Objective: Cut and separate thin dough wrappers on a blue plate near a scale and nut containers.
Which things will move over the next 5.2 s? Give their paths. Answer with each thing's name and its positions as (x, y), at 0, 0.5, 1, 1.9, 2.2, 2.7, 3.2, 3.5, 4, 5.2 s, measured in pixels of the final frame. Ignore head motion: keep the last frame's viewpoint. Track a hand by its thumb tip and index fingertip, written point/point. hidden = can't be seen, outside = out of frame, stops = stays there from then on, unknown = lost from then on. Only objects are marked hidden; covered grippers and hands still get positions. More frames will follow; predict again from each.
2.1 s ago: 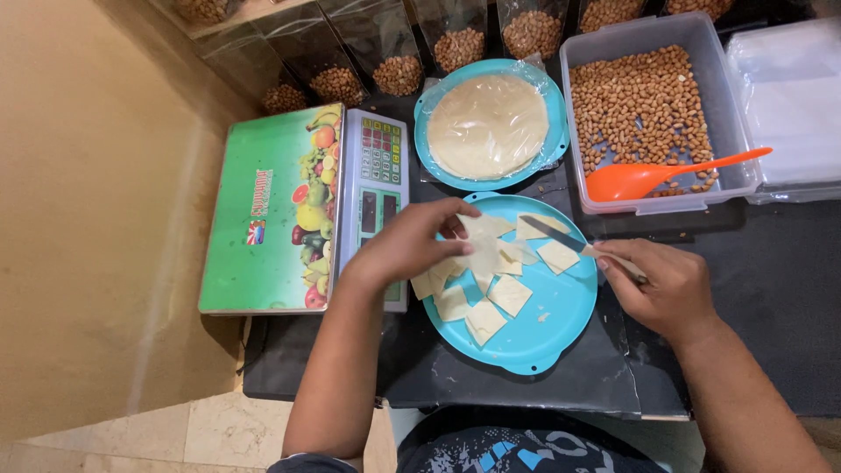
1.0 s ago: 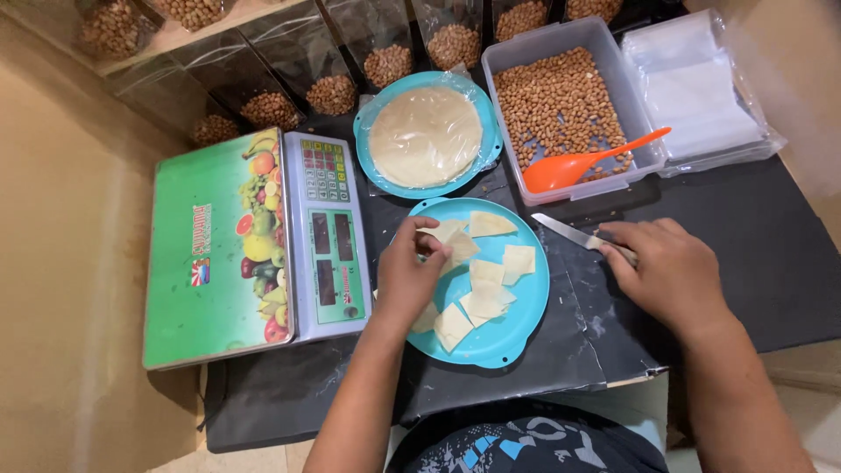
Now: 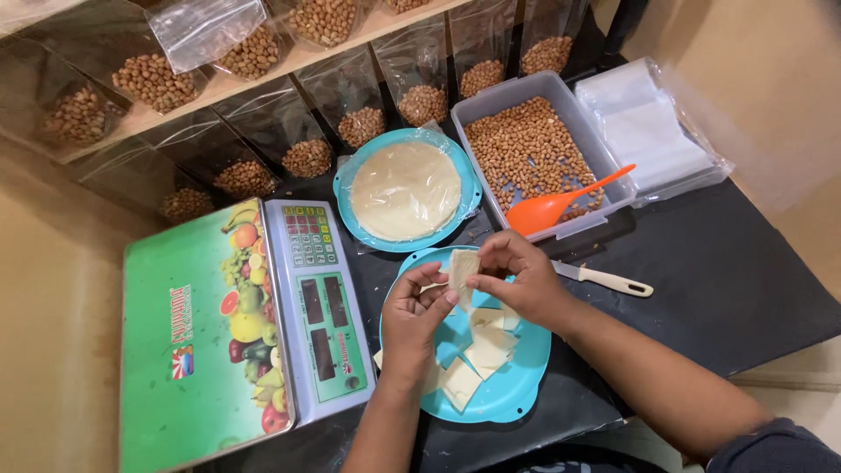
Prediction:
small stack of cut dough wrappers: (463, 276) (455, 271) (450, 265) (445, 263) (448, 267) (429, 263) (427, 261) (443, 265) stops
thin translucent dough piece: hidden hidden hidden hidden hidden (471, 232) (435, 243) stops
left hand: (452, 296)/(438, 267) (452, 294)/(449, 282) (451, 288)/(442, 284) (451, 286)/(445, 282) (448, 286)/(442, 283) (423, 281)/(421, 280) (428, 282)/(423, 280) (449, 292)/(446, 289) (454, 292)/(451, 290) (453, 289)/(454, 286)
right hand: (474, 284)/(483, 256) (463, 309)/(460, 264) (464, 292)/(456, 263) (461, 279)/(462, 266) (468, 271)/(470, 266) (493, 246)/(489, 248) (466, 276)/(462, 259) (462, 286)/(458, 263) (464, 290)/(458, 265) (457, 286)/(455, 267)

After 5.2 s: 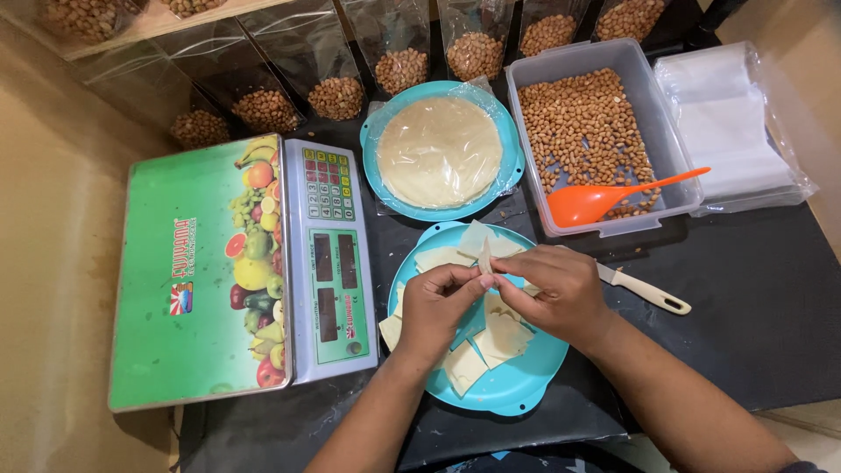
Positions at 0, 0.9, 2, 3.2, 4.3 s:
left hand: (487, 283)/(487, 278) (472, 269)/(473, 269) (478, 276)/(477, 269) (488, 283)/(486, 279) (495, 287)/(491, 282)
right hand: (495, 282)/(497, 261) (518, 261)/(521, 259) (497, 282)/(501, 255) (502, 288)/(498, 269) (510, 286)/(506, 272)

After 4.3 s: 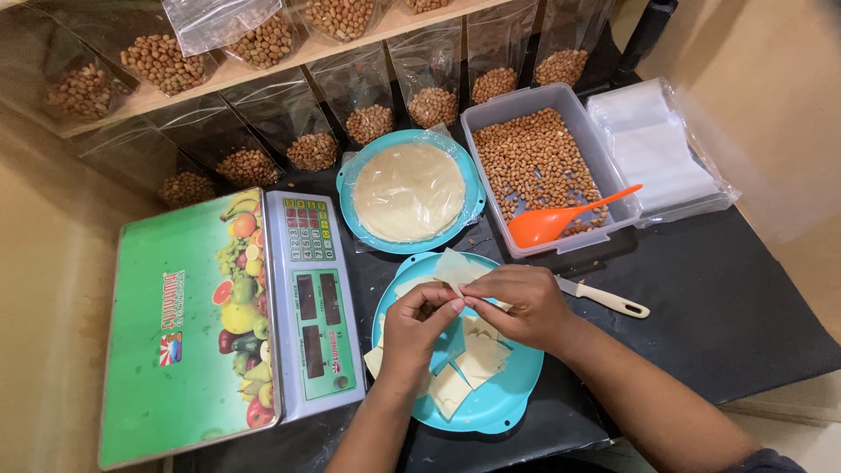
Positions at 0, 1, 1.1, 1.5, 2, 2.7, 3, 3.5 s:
small stack of cut dough wrappers: (455, 276) (462, 280) (463, 282) (458, 289) (423, 279) (423, 268) (455, 281) (477, 240)
thin translucent dough piece: hidden hidden hidden hidden (496, 262) (472, 277) stops
left hand: (461, 306)/(457, 302) (462, 304)/(453, 289) (460, 303)/(453, 290) (445, 296)/(439, 285) (412, 287)/(408, 272) (415, 278)/(404, 264) (440, 288)/(436, 271) (427, 283)/(426, 279)
right hand: (472, 302)/(466, 290) (474, 299)/(479, 290) (475, 297)/(481, 291) (487, 286)/(488, 282) (515, 259)/(506, 264) (492, 278)/(490, 264) (476, 277)/(477, 242) (509, 242)/(512, 228)

